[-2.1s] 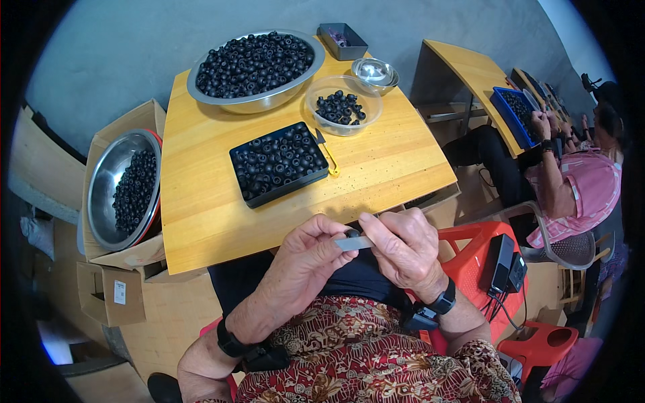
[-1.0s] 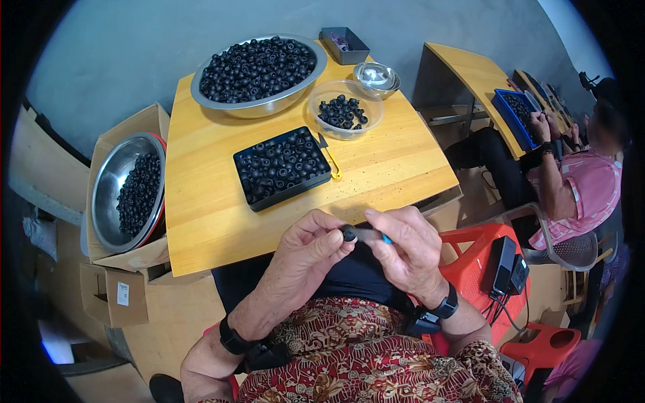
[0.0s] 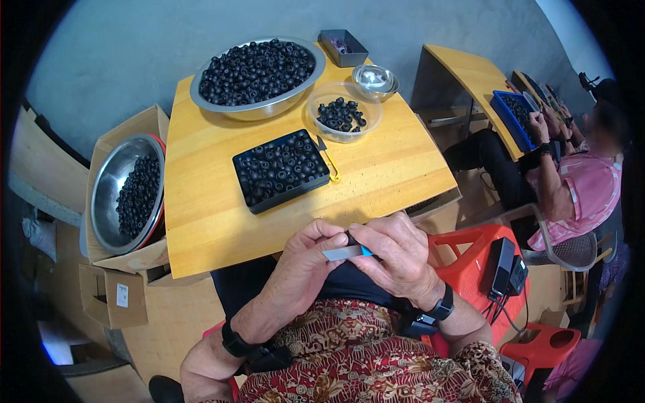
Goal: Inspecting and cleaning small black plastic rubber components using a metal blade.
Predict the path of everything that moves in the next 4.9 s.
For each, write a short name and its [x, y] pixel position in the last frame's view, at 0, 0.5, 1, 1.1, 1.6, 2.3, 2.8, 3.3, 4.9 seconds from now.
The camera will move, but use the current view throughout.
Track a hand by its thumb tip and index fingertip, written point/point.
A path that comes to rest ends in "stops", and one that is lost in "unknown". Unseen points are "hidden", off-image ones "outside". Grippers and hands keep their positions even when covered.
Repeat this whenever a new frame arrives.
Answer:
blue-handled metal blade: [361, 250] [355, 244] [367, 115] [364, 98] [364, 149] [356, 222] [359, 227] [375, 233] [379, 230]
small black rubber component: [352, 239] [348, 232] [355, 112] [352, 102] hidden hidden hidden hidden hidden
small black rubber component: hidden hidden hidden hidden hidden [336, 221] [342, 227] [347, 234] [347, 236]
left hand: [339, 237]/[340, 232] [335, 231]/[339, 227] [277, 167]/[280, 163] [282, 167]/[283, 159] [292, 177]/[292, 163] [322, 221]/[327, 212] [333, 232]/[336, 220] [336, 238]/[345, 226] [335, 240]/[347, 227]
right hand: [358, 252]/[359, 228] [357, 246]/[355, 223] [360, 123]/[365, 106] [357, 106]/[362, 92] [359, 155]/[351, 153] [341, 234]/[344, 212] [351, 240]/[347, 220] [359, 247]/[361, 220] [361, 247]/[363, 221]

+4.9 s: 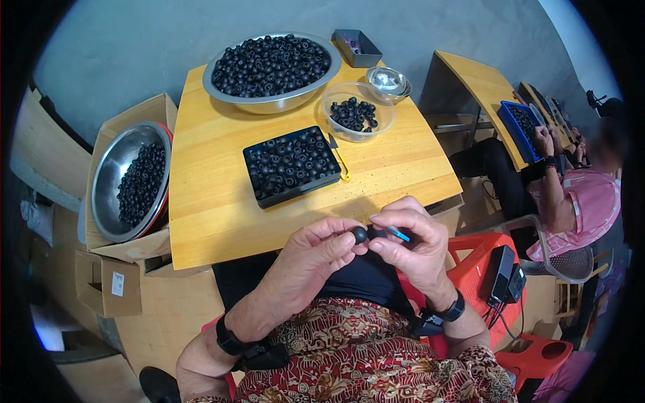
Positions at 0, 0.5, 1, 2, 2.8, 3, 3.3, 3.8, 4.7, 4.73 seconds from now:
blue-handled metal blade: [391, 231] [388, 228] [383, 242] [379, 258] [381, 250] [386, 249] [377, 245] [373, 244] [390, 219] [400, 220]
small black rubber component: [359, 235] [367, 235] [361, 235] [357, 234] [356, 234] [357, 234] [355, 232] [357, 233] [387, 237] [381, 226]
left hand: [348, 238]/[358, 226] [350, 234]/[361, 233] [350, 243]/[357, 229] [353, 241]/[356, 224] [353, 245]/[353, 223] [353, 246]/[354, 225] [350, 240]/[350, 223] [354, 245]/[354, 225] [384, 257]/[385, 242] [381, 249]/[381, 235]
right hand: [372, 247]/[376, 220] [373, 244]/[370, 224] [366, 253]/[367, 227] [372, 259]/[372, 232] [366, 264]/[377, 235] [372, 260]/[380, 234] [374, 254]/[377, 232] [371, 252]/[372, 231] [392, 231]/[399, 209] [395, 230]/[403, 209]

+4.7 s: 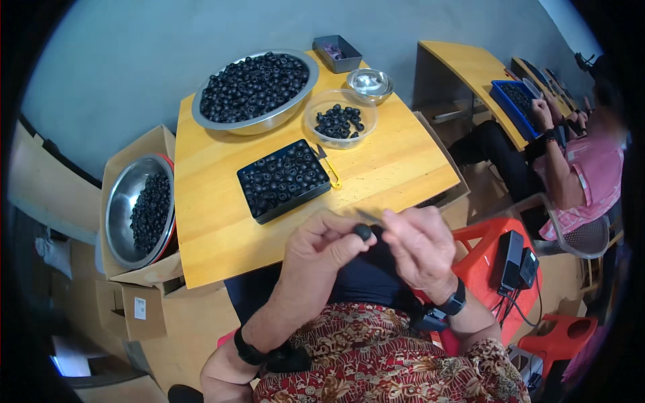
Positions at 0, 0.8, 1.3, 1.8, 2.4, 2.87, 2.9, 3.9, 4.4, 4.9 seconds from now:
blue-handled metal blade: [384, 223] [370, 239] [371, 243] [390, 226] [377, 258] [377, 242] [376, 241] [370, 230] [378, 239] [383, 236]
left hand: [363, 254]/[364, 241] [344, 241]/[349, 227] [344, 245]/[351, 234] [345, 239]/[353, 234] [355, 242]/[357, 231] [345, 238]/[350, 225] [346, 240]/[350, 226] [339, 236]/[348, 229] [346, 241]/[352, 227] [346, 235]/[354, 231]
right hand: [382, 232]/[383, 212] [374, 251]/[372, 234] [375, 248]/[372, 232] [380, 239]/[387, 215] [375, 255]/[368, 234] [371, 252]/[373, 226] [372, 251]/[374, 226] [371, 244]/[373, 220] [360, 253]/[366, 223] [369, 246]/[367, 229]

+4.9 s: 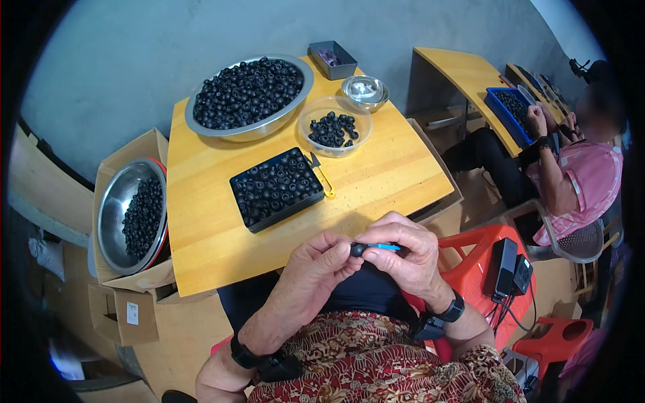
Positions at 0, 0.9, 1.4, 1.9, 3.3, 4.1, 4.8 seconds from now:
blue-handled metal blade: [379, 246] [373, 236] [368, 250] [370, 269] [361, 246] [364, 249] [367, 230]
left hand: [342, 245]/[350, 241] [352, 254]/[347, 234] [345, 250]/[346, 236] [350, 251]/[352, 237] [342, 251]/[346, 237] [341, 251]/[346, 240] [346, 253]/[351, 245]
right hand: [365, 256]/[363, 239] [364, 245]/[361, 239] [362, 257]/[359, 230] [370, 263]/[364, 244] [365, 256]/[367, 240] [366, 259]/[370, 242] [371, 246]/[373, 228]

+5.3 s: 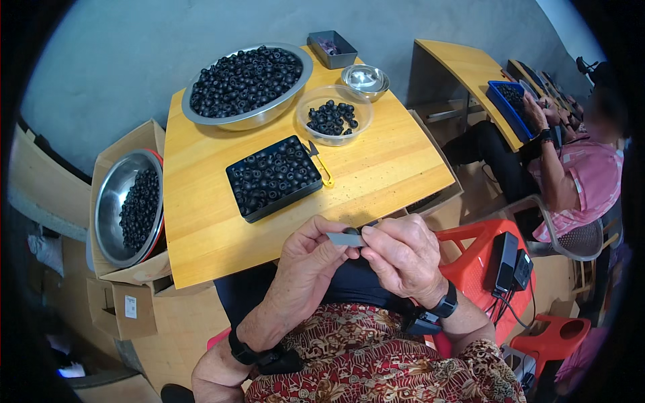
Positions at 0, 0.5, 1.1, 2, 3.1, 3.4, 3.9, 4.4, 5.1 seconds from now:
blue-handled metal blade: [363, 242] [375, 244] [368, 254] [367, 250] [376, 236] [374, 233] [382, 227] [374, 230] [375, 230]
small black rubber component: [351, 234] [353, 232] [352, 235] [353, 237] [354, 236] [359, 237] [362, 244] [357, 239] [360, 235]
left hand: [340, 241]/[345, 230] [342, 240]/[346, 230] [345, 238]/[347, 232] [344, 240]/[346, 233] [342, 241]/[346, 231] [345, 242]/[347, 232] [355, 253]/[351, 239] [342, 238]/[350, 233] [348, 244]/[350, 235]
right hand: [365, 249]/[369, 232] [360, 251]/[370, 225] [366, 250]/[365, 232] [364, 250]/[363, 230] [363, 249]/[368, 224] [365, 250]/[364, 227] [374, 238]/[371, 231] [368, 247]/[362, 223] [363, 244]/[363, 225]

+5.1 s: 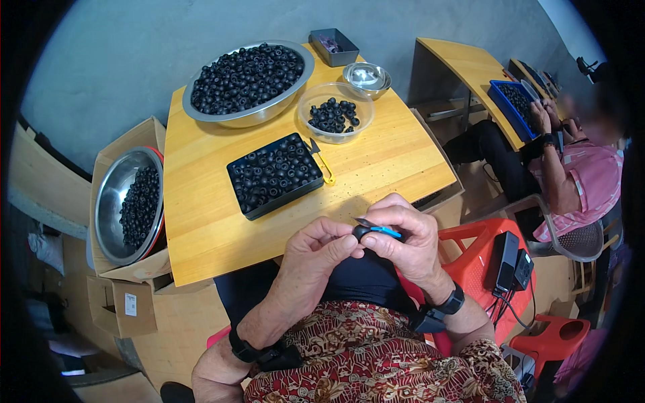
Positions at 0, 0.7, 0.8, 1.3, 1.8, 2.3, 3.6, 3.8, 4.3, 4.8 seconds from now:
blue-handled metal blade: [376, 228] [373, 232] [372, 232] [370, 231] [372, 232] [377, 151] [357, 220] [353, 227] [357, 233] [356, 238]
small black rubber component: [361, 233] [360, 236] [359, 236] [355, 233] [354, 227] [354, 147] hidden hidden hidden hidden
left hand: [349, 242]/[351, 233] [346, 235]/[356, 233] [345, 234]/[356, 234] [341, 232]/[353, 229] [339, 231]/[350, 228] [312, 182]/[329, 184] [332, 228]/[334, 222] [325, 228]/[327, 222] [334, 236]/[334, 228] [330, 240]/[331, 227]
right hand: [364, 242]/[364, 223] [361, 247]/[362, 224] [360, 248]/[361, 225] [357, 247]/[358, 222] [359, 241]/[363, 221] [358, 158]/[362, 143] [346, 233]/[345, 221] [344, 242]/[343, 228] [347, 244]/[344, 223] [344, 249]/[345, 227]

